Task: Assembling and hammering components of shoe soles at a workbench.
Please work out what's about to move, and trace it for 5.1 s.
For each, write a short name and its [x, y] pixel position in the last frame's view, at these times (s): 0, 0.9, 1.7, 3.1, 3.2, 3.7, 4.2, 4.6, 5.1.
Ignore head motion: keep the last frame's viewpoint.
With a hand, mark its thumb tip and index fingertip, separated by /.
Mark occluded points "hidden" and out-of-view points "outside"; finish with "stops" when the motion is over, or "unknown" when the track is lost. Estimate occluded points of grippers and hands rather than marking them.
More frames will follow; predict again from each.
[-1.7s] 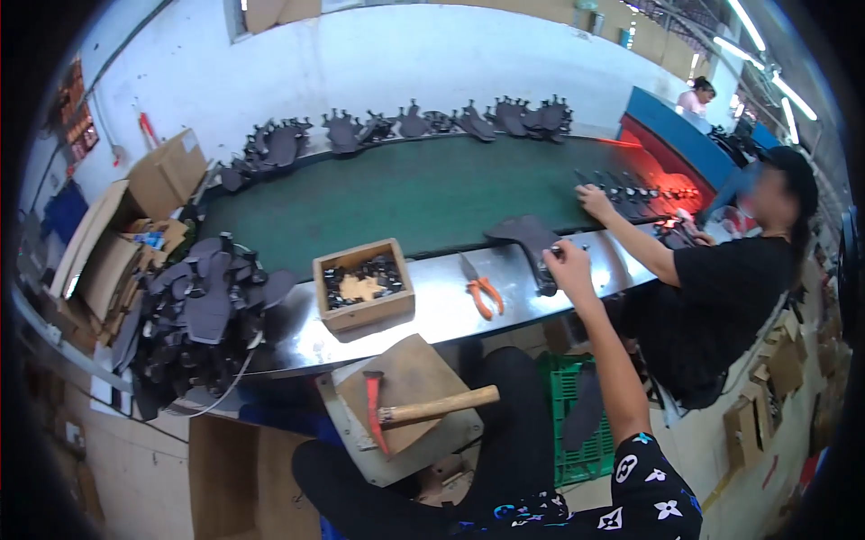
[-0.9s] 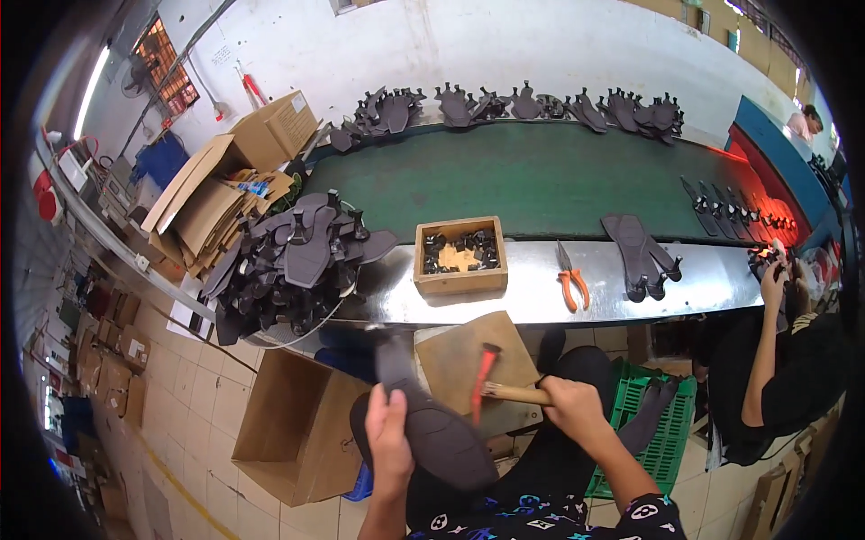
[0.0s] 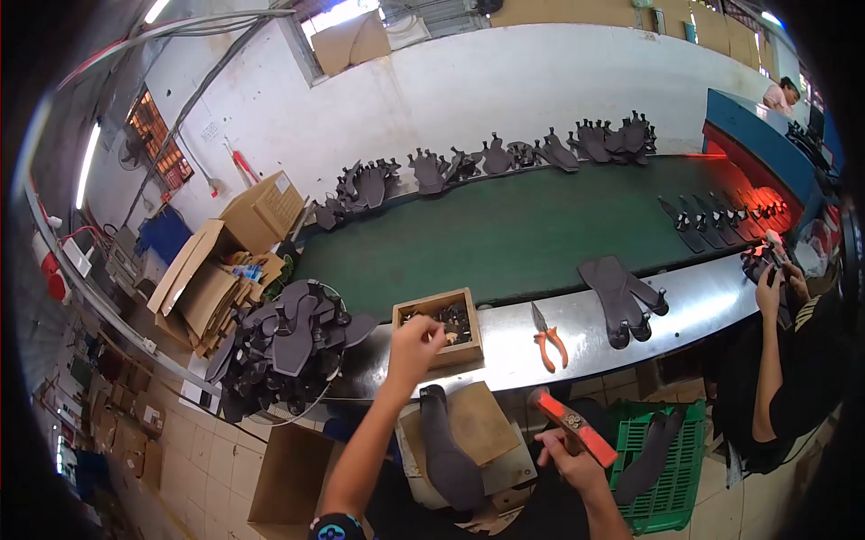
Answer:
red-headed hammer with wooden handle: [573, 435] [507, 421] [463, 396] [471, 390] [464, 411] [456, 417] [476, 402] [442, 442] [458, 446]
dark grey heeled shoe sole: [447, 452] [447, 452] [479, 461] [479, 463] [479, 464] [483, 463] [482, 465] outside outside
small black heel tip: hidden [448, 452] [444, 403] [446, 407] [446, 407] [448, 409] [450, 411] [457, 504] [478, 537]
left hand: [441, 332]/[438, 327] [442, 460]/[428, 459] [449, 414]/[442, 402] [447, 414]/[446, 400] [448, 416]/[447, 401] [465, 430]/[410, 381] [449, 424]/[445, 405] [457, 521]/[463, 523] outside
right hand: [543, 442]/[539, 436] [452, 462]/[455, 448] [454, 411]/[450, 398] [470, 424]/[471, 402] [463, 438]/[462, 414] [469, 440]/[461, 409] [477, 428]/[462, 389] [461, 452]/[438, 431] outside/[469, 531]

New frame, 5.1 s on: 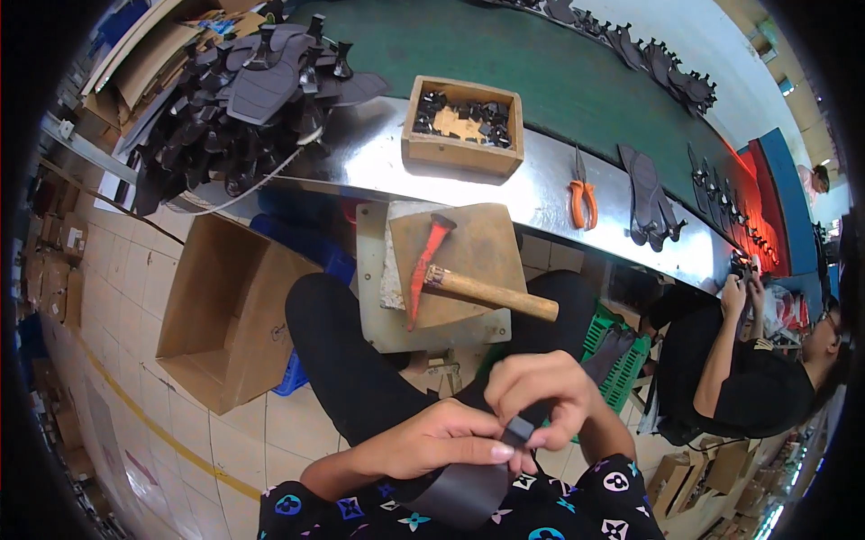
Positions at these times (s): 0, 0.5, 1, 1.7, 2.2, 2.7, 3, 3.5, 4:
dark grey heeled shoe sole: [466, 489] [467, 513] [476, 464] [456, 465] [457, 518] outside outside [484, 467] [221, 52]
small black heel tip: [518, 432] [523, 459] hidden hidden [502, 462] [522, 515] [512, 488] hidden hidden
left hand: [505, 448]/[522, 458] [509, 482]/[524, 479] [485, 426]/[478, 409] [462, 410]/[460, 412] [493, 484]/[508, 480] [501, 532]/[497, 522] [500, 513]/[493, 499] [498, 433]/[503, 408] [205, 14]/[209, 5]
right hand: [524, 441]/[504, 420] [530, 464]/[512, 444] [497, 418]/[459, 392] [468, 406]/[441, 388] [511, 477]/[479, 456] [526, 518]/[513, 496] [523, 505]/[498, 471] [513, 414]/[485, 399] [645, 284]/[661, 257]

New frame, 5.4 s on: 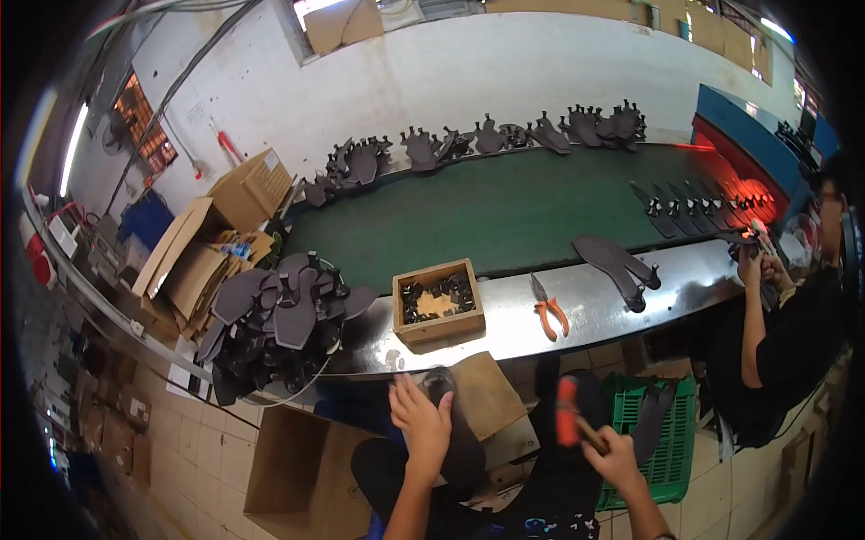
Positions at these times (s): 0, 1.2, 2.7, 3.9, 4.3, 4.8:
red-headed hammer with wooden handle: [578, 421] [569, 362] [441, 396] [425, 393] [469, 398] [466, 413]
dark grey heeled shoe sole: [456, 435] [454, 391] [474, 458] [474, 457] [470, 450] [471, 450]
small black heel tip: hidden [493, 401] hidden hidden [450, 394] hidden
left hand: [450, 395]/[403, 376] [483, 413]/[473, 407] [451, 400]/[446, 389] [448, 399]/[441, 383] [453, 400]/[449, 385] [460, 410]/[424, 366]
right hand: [585, 447]/[597, 441] [502, 413]/[494, 386] [464, 400]/[452, 390] [458, 403]/[445, 389] [482, 440]/[478, 395] [485, 455]/[474, 409]

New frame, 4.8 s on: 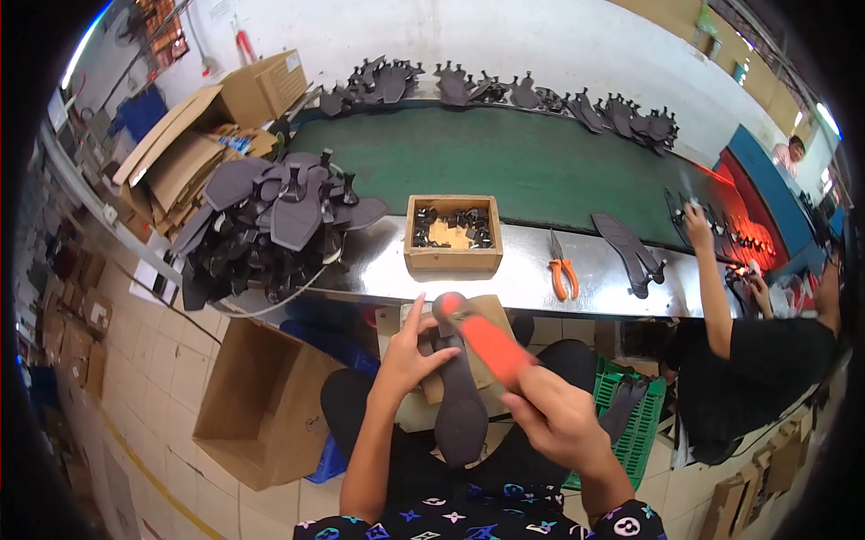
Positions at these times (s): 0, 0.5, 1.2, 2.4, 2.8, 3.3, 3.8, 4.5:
red-headed hammer with wooden handle: [497, 354] [531, 374] [459, 354] [502, 331] [719, 347] [484, 333] [573, 372] [573, 372]
dark grey heeled shoe sole: [458, 398] [460, 397] [484, 499] [471, 445] [489, 370] [472, 410] [620, 405] hidden
dark grey heeled shoe sole: [623, 250] [623, 250] [623, 250] [623, 250] [623, 250] [623, 250] [623, 250] [590, 245]
small black heel tip: hidden hidden [491, 439] [431, 391] hidden hidden hidden hidden
left hand: [455, 351]/[425, 296] [456, 356]/[426, 297] [491, 459]/[501, 457] [455, 402]/[461, 384] [460, 328]/[450, 303] [447, 386]/[446, 362] [601, 391]/[609, 346] [530, 339]/[512, 278]
right hand: [501, 406]/[504, 350] [506, 405]/[515, 357] [475, 398]/[464, 371] [513, 387]/[514, 373] [649, 417]/[660, 349] [518, 374]/[513, 336] [614, 415]/[609, 403] [582, 258]/[581, 266]

